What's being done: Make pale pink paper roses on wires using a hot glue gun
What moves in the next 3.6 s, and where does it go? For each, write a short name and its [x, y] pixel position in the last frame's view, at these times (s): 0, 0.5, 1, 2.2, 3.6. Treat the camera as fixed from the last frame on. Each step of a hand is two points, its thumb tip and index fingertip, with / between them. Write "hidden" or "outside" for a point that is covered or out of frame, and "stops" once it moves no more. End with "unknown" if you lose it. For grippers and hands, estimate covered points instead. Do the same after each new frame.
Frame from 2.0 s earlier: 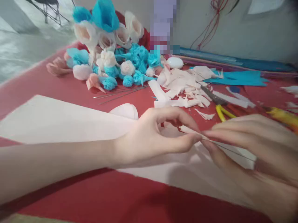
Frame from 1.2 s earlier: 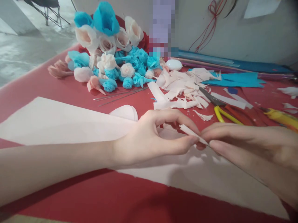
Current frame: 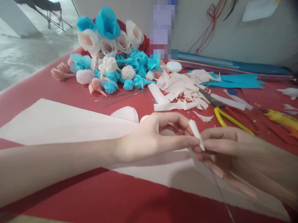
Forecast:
wire stem with rolled pale pink paper bud: [198, 136] [197, 137] [197, 137] [196, 138] [194, 131]
left hand: [202, 142]/[203, 144] [205, 142]/[203, 146] [201, 141]/[204, 147] [201, 144]/[201, 146] [198, 133]/[193, 134]
right hand: [200, 142]/[196, 148] [200, 144]/[197, 152] [199, 143]/[196, 154] [195, 144]/[198, 156] [205, 147]/[199, 135]

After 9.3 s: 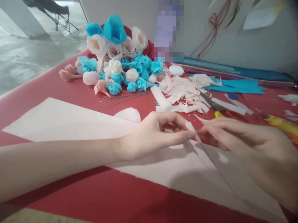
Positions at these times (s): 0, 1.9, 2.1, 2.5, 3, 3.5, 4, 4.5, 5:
wire stem with rolled pale pink paper bud: [194, 132] [195, 133] [195, 132] [194, 134] [189, 130] [185, 126] [185, 122] [186, 124] [180, 126]
left hand: [199, 135]/[193, 138] [196, 135]/[192, 138] [196, 136]/[192, 139] [196, 137]/[193, 140] [192, 133]/[190, 136] [191, 129]/[186, 132] [194, 127]/[184, 130] [194, 124]/[186, 128] [191, 132]/[188, 139]
right hand: [212, 131]/[205, 139] [206, 141]/[204, 138] [208, 144]/[206, 141] [210, 150]/[212, 147] [212, 125]/[214, 137] [206, 124]/[197, 119] [213, 119]/[207, 115] [196, 135]/[186, 145] [187, 141]/[183, 148]

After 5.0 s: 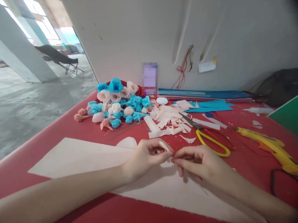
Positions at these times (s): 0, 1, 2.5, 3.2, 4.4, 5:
wire stem with rolled pale pink paper bud: [166, 149] [207, 111] [185, 166] [186, 168] [181, 150] [179, 152]
pale pink paper petal: hidden [161, 150] [163, 153] [162, 153] [173, 147] [177, 151]
left hand: [173, 153]/[172, 159] [162, 149]/[167, 149] [166, 155]/[167, 155] [162, 153]/[162, 159] [179, 155]/[176, 141] [175, 154]/[180, 158]
right hand: [173, 160]/[172, 167] [201, 122]/[195, 126] [176, 154]/[177, 162] [176, 154]/[178, 161] [182, 165]/[182, 176] [185, 165]/[186, 180]

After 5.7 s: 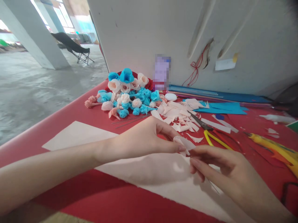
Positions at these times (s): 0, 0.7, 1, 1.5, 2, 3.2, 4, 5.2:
wire stem with rolled pale pink paper bud: [184, 148] [191, 150] [199, 148] [199, 149] [197, 153] [198, 154] [194, 155] [199, 164]
pale pink paper petal: [185, 145] [192, 147] [200, 145] [196, 145] [197, 149] [200, 153] [195, 151] [200, 156]
left hand: [186, 148]/[188, 152] [185, 139]/[193, 147] [192, 152]/[205, 159] [193, 148]/[195, 161] [194, 154]/[194, 163] [197, 163]/[197, 160] [192, 159]/[194, 162] [199, 172]/[199, 173]
right hand: [189, 158]/[185, 162] [192, 158]/[190, 169] [198, 159]/[201, 176] [199, 162]/[199, 170] [197, 154]/[193, 165] [200, 164]/[197, 158] [194, 167]/[193, 177] [190, 175]/[194, 189]

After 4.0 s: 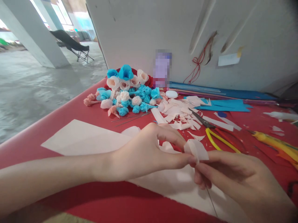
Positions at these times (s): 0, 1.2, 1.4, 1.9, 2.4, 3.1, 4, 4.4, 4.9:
wire stem with rolled pale pink paper bud: [195, 154] [201, 164] [202, 165] [205, 171] [204, 171] [202, 165] [199, 163] [199, 164] [199, 174]
pale pink paper petal: [197, 151] [202, 155] [204, 157] [208, 164] [208, 164] [205, 159] [202, 158] [201, 159] [199, 170]
left hand: [194, 159]/[195, 162] [201, 172]/[201, 174] [200, 174]/[202, 176] [200, 180]/[212, 185] [201, 177]/[213, 182] [199, 173]/[211, 177] [197, 173]/[201, 174] [194, 175]/[202, 175] [201, 190]/[200, 175]
right hand: [196, 167]/[195, 177] [192, 175]/[195, 190] [195, 174]/[199, 195] [196, 176]/[203, 196] [198, 181]/[200, 185] [197, 176]/[196, 180] [191, 174]/[190, 178] [193, 171]/[188, 180] [200, 177]/[205, 196]

